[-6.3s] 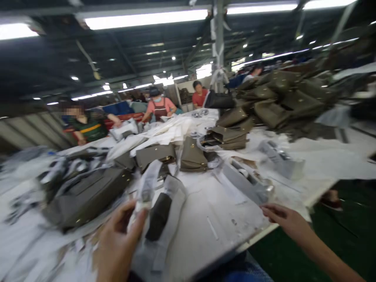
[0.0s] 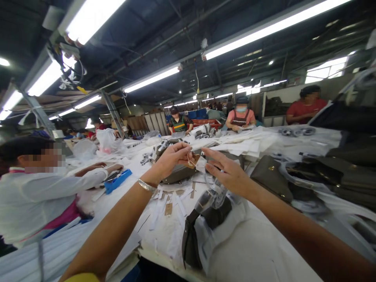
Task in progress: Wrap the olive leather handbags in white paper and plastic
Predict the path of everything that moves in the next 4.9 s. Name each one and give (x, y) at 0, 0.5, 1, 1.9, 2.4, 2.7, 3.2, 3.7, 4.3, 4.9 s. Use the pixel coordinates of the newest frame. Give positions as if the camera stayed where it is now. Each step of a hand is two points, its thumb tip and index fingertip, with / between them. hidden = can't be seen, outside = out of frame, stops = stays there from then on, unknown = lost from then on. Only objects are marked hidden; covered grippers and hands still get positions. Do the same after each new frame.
brown and white hang tag with string: (193, 164) (240, 169) (239, 176) (258, 193) (254, 191) (260, 191) (278, 192) (274, 204) (251, 195) (242, 209)
left hand: (192, 148)/(191, 151) (239, 150)/(235, 157) (249, 145)/(243, 149) (257, 158)/(254, 164) (260, 197)/(250, 180) (257, 193)/(249, 191) (250, 188)/(248, 177) (253, 188)/(247, 179) (262, 174)/(262, 173) (237, 168)/(239, 167)
right hand: (206, 164)/(200, 149) (232, 175)/(222, 162) (243, 179)/(234, 170) (252, 192)/(252, 170) (270, 192)/(267, 188) (275, 190)/(269, 186) (287, 191)/(271, 180) (273, 194)/(260, 185) (259, 204)/(250, 181) (237, 208)/(226, 193)

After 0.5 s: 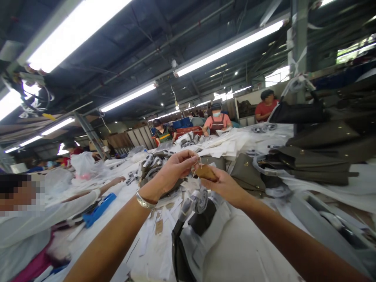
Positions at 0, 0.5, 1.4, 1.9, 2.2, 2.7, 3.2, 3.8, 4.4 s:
brown and white hang tag with string: (205, 172) (205, 178) (220, 190) (221, 188) (226, 187) (237, 185) (237, 196) (217, 193) (212, 207)
left hand: (199, 156)/(200, 162) (204, 151)/(202, 155) (213, 160)/(213, 165) (225, 193)/(219, 180) (222, 190)/(218, 189) (217, 186)/(215, 177) (218, 186)/(215, 179) (219, 173)/(222, 172) (202, 171)/(205, 170)
right hand: (200, 179)/(193, 168) (212, 179)/(205, 173) (217, 190)/(218, 171) (233, 186)/(231, 183) (236, 184)/(233, 181) (243, 183)/(232, 176) (236, 188)/(228, 182) (225, 199)/(218, 180) (210, 207)/(202, 196)

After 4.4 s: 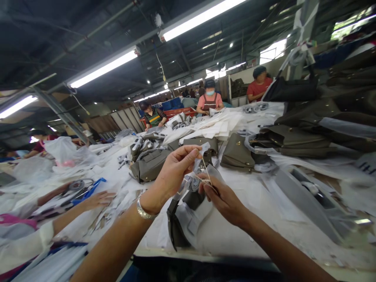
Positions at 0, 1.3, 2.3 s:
brown and white hang tag with string: (209, 186) (193, 203) (185, 211)
left hand: (198, 150)/(201, 149) (173, 197)/(176, 200) (165, 206)/(168, 196)
right hand: (206, 187)/(197, 176) (187, 206)/(183, 197) (183, 213)/(176, 207)

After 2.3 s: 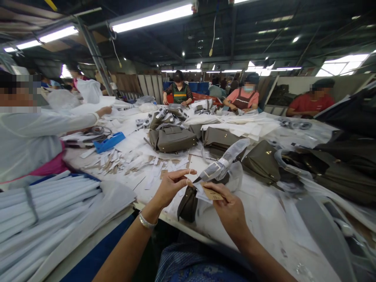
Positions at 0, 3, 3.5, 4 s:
coiled strap in plastic wrap: hidden hidden (275, 141) (280, 131)
right hand: (209, 195)/(203, 186) (281, 145)/(277, 144) (275, 141)/(278, 143) (285, 134)/(277, 133)

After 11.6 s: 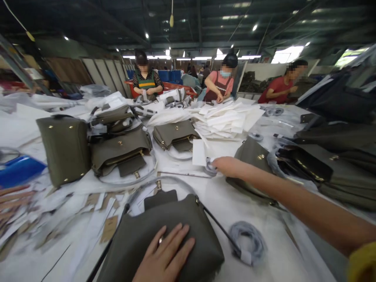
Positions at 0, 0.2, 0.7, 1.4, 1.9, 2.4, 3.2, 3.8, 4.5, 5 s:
olive handbag with open flap and gold clasp: hidden (162, 257) (168, 274) outside outside outside outside outside outside outside
coiled strap in plastic wrap: (247, 242) (247, 242) (247, 242) (245, 177) (172, 183) stops
white wrapping paper sheet: hidden hidden hidden hidden hidden hidden hidden (227, 167) outside outside
right hand: (217, 172)/(214, 170) (218, 200)/(211, 192) outside/(224, 257) (262, 251)/(257, 213) outside outside unknown

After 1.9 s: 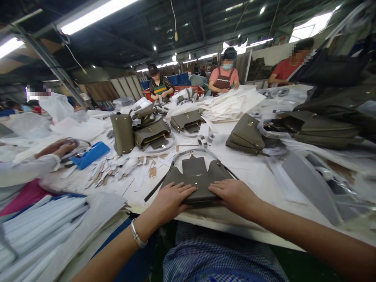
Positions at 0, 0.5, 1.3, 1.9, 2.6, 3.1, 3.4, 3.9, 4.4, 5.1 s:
olive handbag with open flap and gold clasp: (194, 180) (197, 183) (199, 187) (198, 186) (177, 192) (198, 187) stops
white wrapping paper sheet: hidden hidden hidden (220, 127) (193, 182) (195, 183) (196, 184) (198, 185) stops
left hand: (190, 206)/(198, 188) (187, 204)/(203, 195) (201, 212)/(208, 197) (205, 214)/(208, 196) (204, 216)/(204, 206) (203, 217)/(203, 204) (194, 208)/(198, 204) (193, 194)/(195, 181) (194, 195)/(198, 186) (198, 197)/(199, 188)

